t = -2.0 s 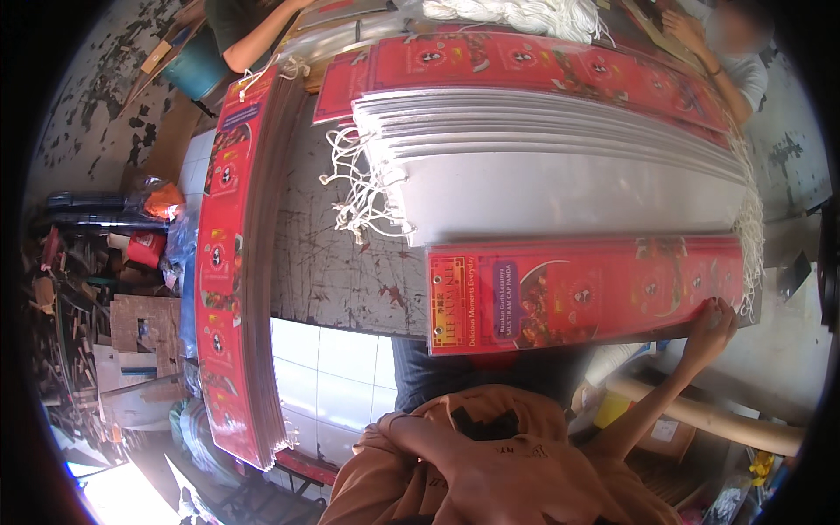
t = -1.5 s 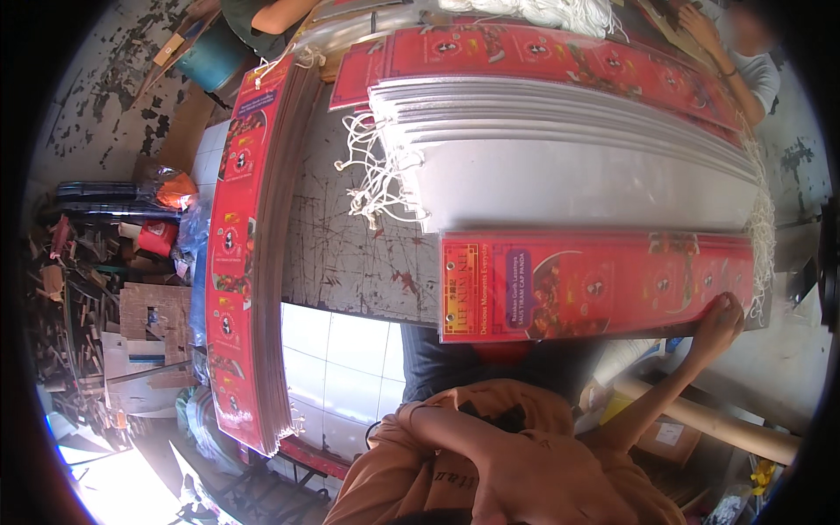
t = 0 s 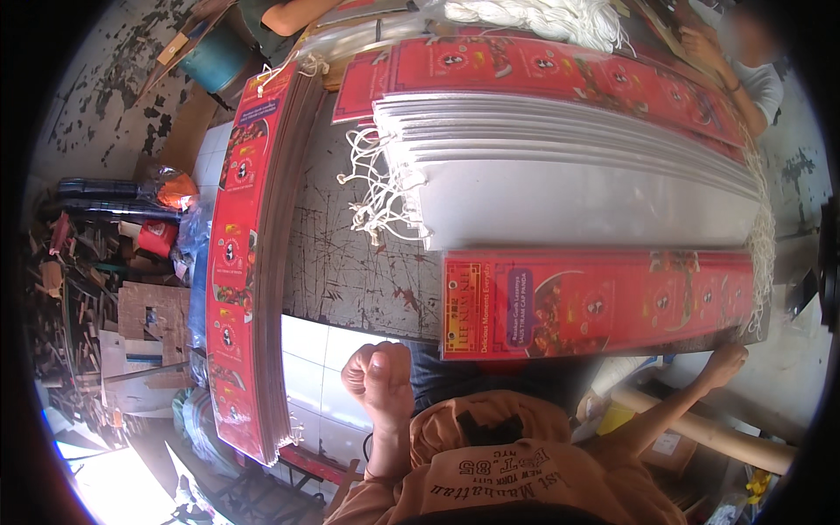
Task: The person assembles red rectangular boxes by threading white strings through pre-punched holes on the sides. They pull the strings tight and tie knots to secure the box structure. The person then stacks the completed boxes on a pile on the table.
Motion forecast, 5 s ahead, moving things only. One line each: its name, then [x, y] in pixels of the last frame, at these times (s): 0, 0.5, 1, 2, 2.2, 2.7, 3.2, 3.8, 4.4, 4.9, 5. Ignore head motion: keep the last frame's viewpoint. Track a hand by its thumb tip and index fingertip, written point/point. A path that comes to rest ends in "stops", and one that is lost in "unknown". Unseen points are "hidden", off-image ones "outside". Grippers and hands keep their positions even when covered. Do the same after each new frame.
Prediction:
white string: hidden hidden [742, 339] [521, 311] [518, 314] [517, 312] [515, 314] [503, 343] [474, 368] stops
left hand: [376, 353]/[378, 386] [364, 364]/[373, 384] [408, 348]/[411, 364] [431, 345]/[430, 339] [433, 344]/[430, 342] [436, 345]/[430, 345] [439, 349]/[433, 352] [429, 356]/[442, 351] [442, 359]/[452, 340] [441, 358]/[452, 344] [438, 355]/[447, 344]
right hand: [738, 340]/[739, 348] [730, 354]/[729, 355] [743, 357]/[742, 341] [522, 320]/[525, 309] [518, 323]/[523, 311] [518, 321]/[524, 309] [517, 324]/[522, 312] [510, 348]/[513, 339] [480, 372]/[486, 364] [462, 378]/[480, 361] [464, 383]/[477, 358]

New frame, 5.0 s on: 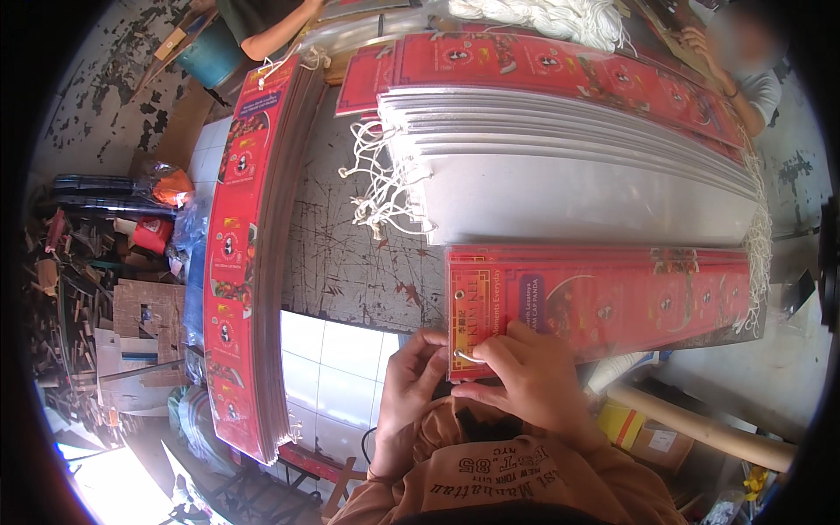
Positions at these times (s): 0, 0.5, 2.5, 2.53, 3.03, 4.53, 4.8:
white string: [475, 361] [446, 353] [507, 379] [506, 378] [499, 368] [491, 375] [492, 381]
left hand: [440, 351]/[449, 340] [356, 336]/[366, 331] [456, 334]/[454, 303] [456, 334]/[454, 303] [455, 332]/[454, 301] [455, 334]/[452, 302] [448, 328]/[454, 307]
right hand: [467, 379]/[481, 354] [502, 379]/[501, 353] [523, 313]/[519, 302] [515, 314]/[512, 304] [495, 320]/[502, 310] [480, 328]/[487, 318] [479, 329]/[485, 317]

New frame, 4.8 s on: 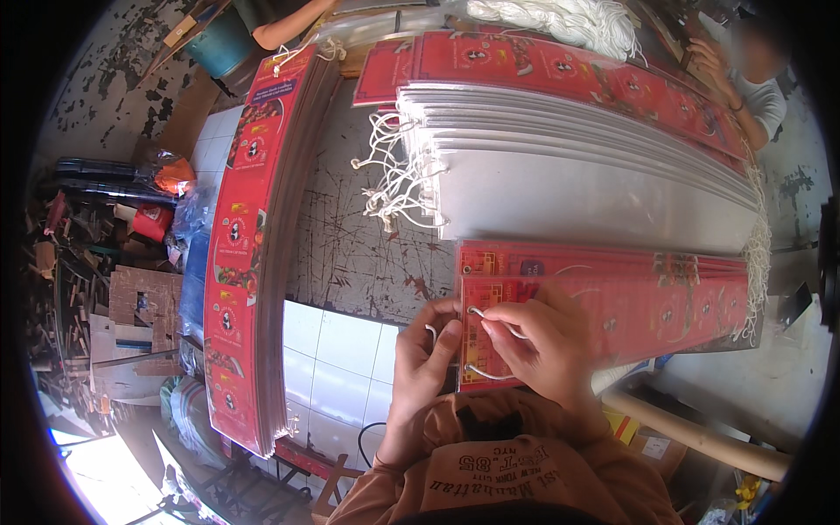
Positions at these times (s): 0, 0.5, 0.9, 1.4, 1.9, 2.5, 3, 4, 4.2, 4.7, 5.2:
red printed card with white back: [617, 323] [615, 324] [602, 323] [604, 313] stops
white string: [499, 377] [502, 385] [475, 364] [478, 317] [484, 311] [483, 294] [476, 316] [445, 315] [442, 311] [433, 317] [434, 318]
left hand: [457, 323]/[462, 302] [450, 319]/[462, 312] [381, 304]/[400, 301] [451, 367]/[440, 359] [424, 378]/[458, 334] [427, 400]/[469, 316] [420, 346]/[459, 349] [437, 332]/[433, 327] [440, 333]/[439, 323] [427, 322]/[429, 314] [433, 322]/[425, 299]
right hand: [488, 324]/[496, 311] [484, 332]/[491, 318] [483, 321]/[495, 300] [472, 381]/[457, 359] [451, 366]/[459, 350] [446, 366]/[455, 351] [447, 387]/[452, 380] [449, 330]/[458, 315] [446, 323]/[459, 307] [445, 321]/[446, 305] [450, 327]/[451, 308]

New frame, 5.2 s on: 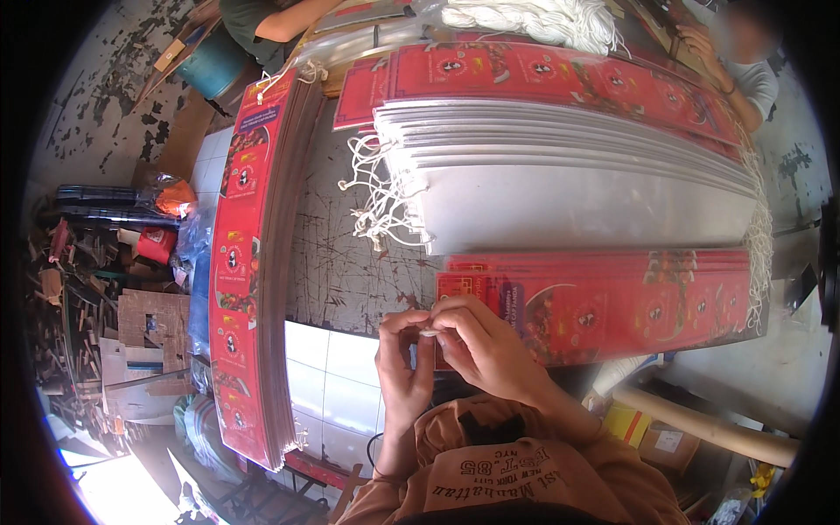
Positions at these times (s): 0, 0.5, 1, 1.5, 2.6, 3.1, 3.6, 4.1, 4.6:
red printed card with white back: [595, 318] [594, 317] [594, 316] [595, 316] [598, 317] [601, 318] [616, 223] [613, 217] [607, 216]
white string: [428, 332] [435, 326] [423, 329] [409, 334] [403, 317] [430, 321] [447, 257] hidden hidden
left hand: [427, 335]/[417, 315] [434, 335]/[428, 320] [418, 332]/[412, 328] [381, 335]/[373, 331] [350, 328]/[348, 323] [338, 328]/[340, 327] [338, 345]/[340, 343] [458, 348]/[448, 325] [430, 244]/[363, 182]
right hand: [443, 340]/[441, 322] [444, 335]/[446, 322] [438, 343]/[432, 324] [437, 343]/[428, 322] [433, 366]/[438, 348] [570, 360]/[569, 320] [626, 245]/[644, 229] [597, 217]/[603, 176] [593, 238]/[580, 160]

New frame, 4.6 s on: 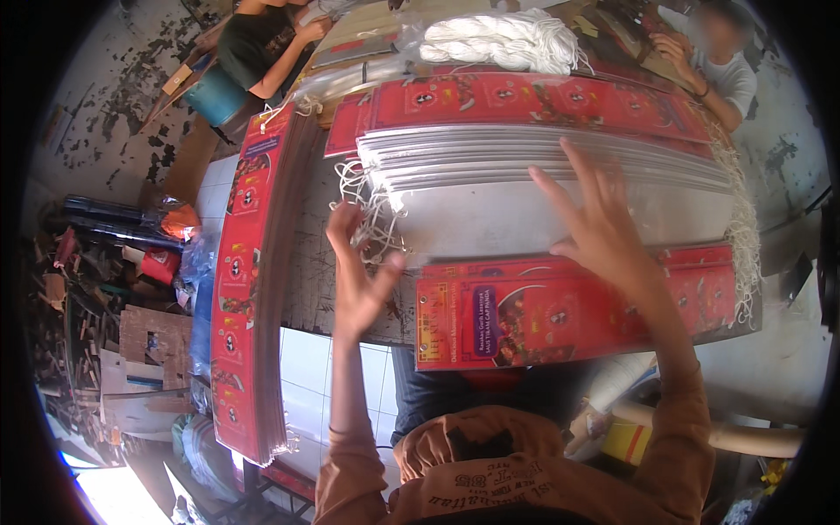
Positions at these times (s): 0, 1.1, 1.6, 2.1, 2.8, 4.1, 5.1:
red printed card with white back: [567, 220] [551, 216] [548, 223] [547, 223] [540, 220] [536, 227] [543, 219]
stack of white-backed strung cards: [554, 188] [541, 188] [539, 191] [541, 194] [535, 188] [534, 197] [539, 190]
left hand: [401, 253]/[346, 203] [337, 195]/[348, 160] [373, 220]/[352, 161] [379, 204]/[346, 156] [385, 204]/[352, 150] [370, 203]/[363, 163] [369, 183]/[362, 148]
right hand: [560, 245]/[533, 171] [560, 207]/[583, 145] [568, 199]/[596, 144] [559, 211]/[583, 148] [541, 243]/[553, 193] [546, 222]/[565, 176] [541, 236]/[538, 176]

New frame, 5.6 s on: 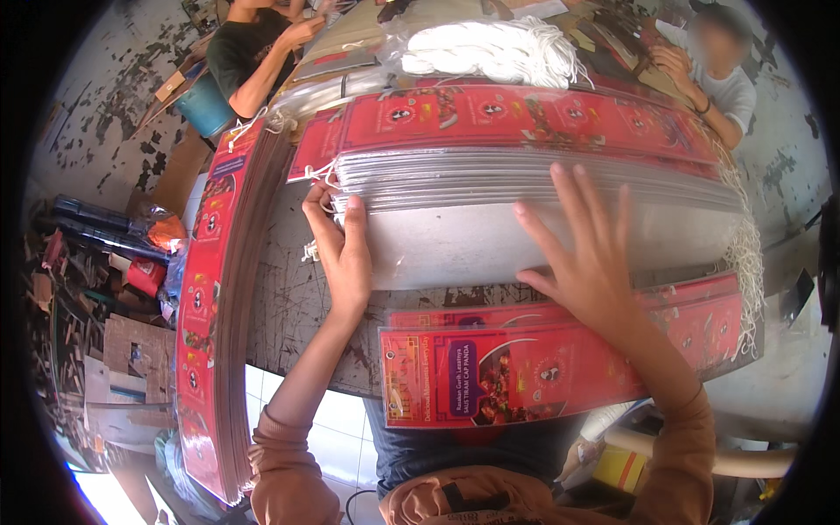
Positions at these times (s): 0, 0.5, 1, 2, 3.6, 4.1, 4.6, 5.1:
left hand: [351, 196]/[330, 183] [330, 195]/[330, 175] [346, 268]/[306, 229] [238, 402]/[245, 381] [214, 389]/[215, 364] [266, 468]/[276, 418] [171, 307]/[196, 308] [176, 335]/[191, 332]
right hand: [534, 280]/[516, 209] [530, 268]/[503, 211] [534, 280]/[503, 221] [581, 432]/[591, 397] [227, 217]/[276, 201] [222, 236]/[272, 207] [219, 238]/[271, 215] [210, 241]/[269, 214]

